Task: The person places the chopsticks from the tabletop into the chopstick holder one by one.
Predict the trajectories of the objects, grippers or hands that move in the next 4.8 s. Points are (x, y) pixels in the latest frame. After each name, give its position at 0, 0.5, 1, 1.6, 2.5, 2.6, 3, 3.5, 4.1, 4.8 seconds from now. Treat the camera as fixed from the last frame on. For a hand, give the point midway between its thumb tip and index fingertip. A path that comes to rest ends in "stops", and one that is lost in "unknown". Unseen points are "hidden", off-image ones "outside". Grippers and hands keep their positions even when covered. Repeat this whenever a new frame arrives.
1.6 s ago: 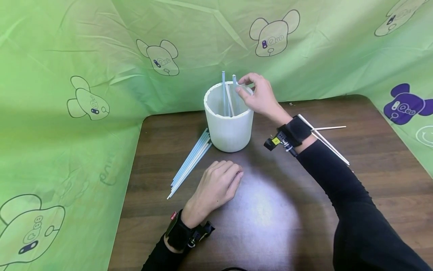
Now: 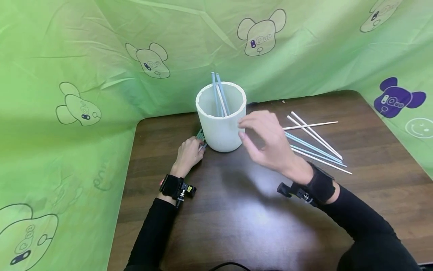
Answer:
light blue chopstick: hidden (189, 153) (188, 153) (168, 136) (179, 57) (186, 61) (201, 83) (211, 98) hidden hidden
left hand: (203, 147) (204, 147) (199, 140) (173, 107) (156, 4) (167, 12) (191, 45) (209, 77) (206, 74) (207, 80)
right hand: (241, 130) (227, 169) (229, 174) (232, 171) (240, 168) (241, 167) (243, 166) (244, 166) (245, 165) (261, 147)

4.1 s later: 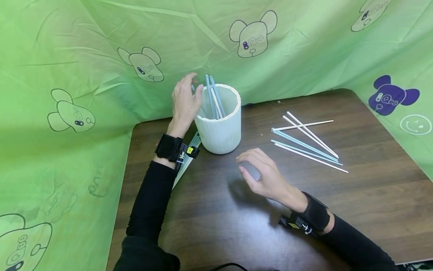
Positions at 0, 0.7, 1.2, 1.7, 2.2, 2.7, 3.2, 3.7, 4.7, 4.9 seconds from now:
white chopstick: (303, 125) (303, 125) (303, 125) (303, 125) (302, 126) (302, 127) (306, 101) (306, 41) (218, 90) (216, 96)
left hand: (199, 77) (200, 83) (208, 107) (231, 145) (244, 175) (249, 182) (249, 181) (248, 182) (245, 183) (243, 184)
right hand: (239, 167) (255, 148) (292, 113) (289, 116) (287, 129) (288, 128) (298, 93) (309, 37) (217, 78) (215, 86)

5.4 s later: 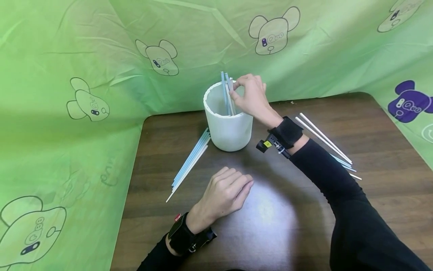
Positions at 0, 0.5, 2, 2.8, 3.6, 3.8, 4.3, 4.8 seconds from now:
light blue chopstick: hidden hidden (192, 153) (191, 149) (185, 143) (178, 134) (177, 67) (208, 49)
left hand: (253, 184) (252, 185) (195, 143) (200, 134) (194, 128) (187, 117) (176, 48) (203, 12)
right hand: (232, 90) (234, 82) (241, 167) (238, 183) stops

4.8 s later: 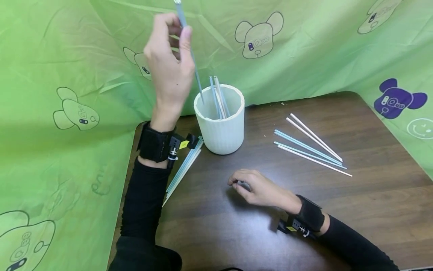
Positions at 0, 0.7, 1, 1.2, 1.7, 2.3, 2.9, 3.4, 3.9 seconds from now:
light blue chopstick: (191, 54) (210, 90) (213, 98) (215, 99) (215, 99) hidden hidden hidden hidden
left hand: (185, 19) (207, 73) (209, 83) (210, 84) (209, 84) (207, 88) (199, 108) (222, 152) (239, 174)
right hand: (231, 188) (235, 187) (235, 187) (236, 186) (237, 185) (243, 178) (281, 136) (292, 126) (286, 133)

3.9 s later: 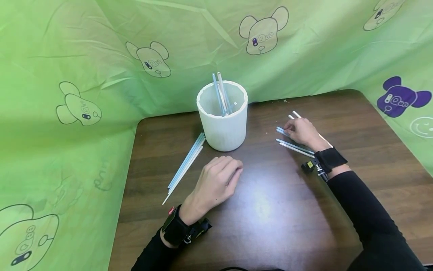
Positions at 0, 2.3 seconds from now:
light blue chopstick: (308, 144) (292, 33)
left hand: (242, 170) (238, 181)
right hand: (289, 130) outside

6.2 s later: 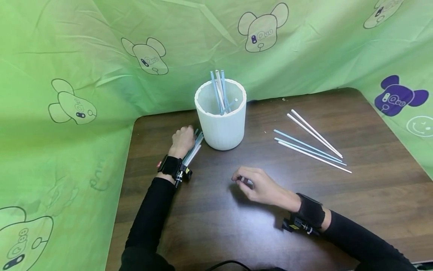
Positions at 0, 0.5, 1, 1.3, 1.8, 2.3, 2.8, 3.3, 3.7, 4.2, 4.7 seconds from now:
light blue chopstick: (181, 152) (179, 149) (169, 133) (161, 107) (162, 54) (193, 56) (209, 86) (214, 92) stops
left hand: (192, 135) (189, 132) (180, 112) (165, 80) (144, 11) (182, 25) (204, 65) (208, 82) (207, 81) (218, 108) (230, 150)
right hand: (236, 185) (236, 186) (239, 181) (240, 178) (241, 180) (243, 180) (244, 180) (245, 178) (251, 166) (267, 146) (288, 122)

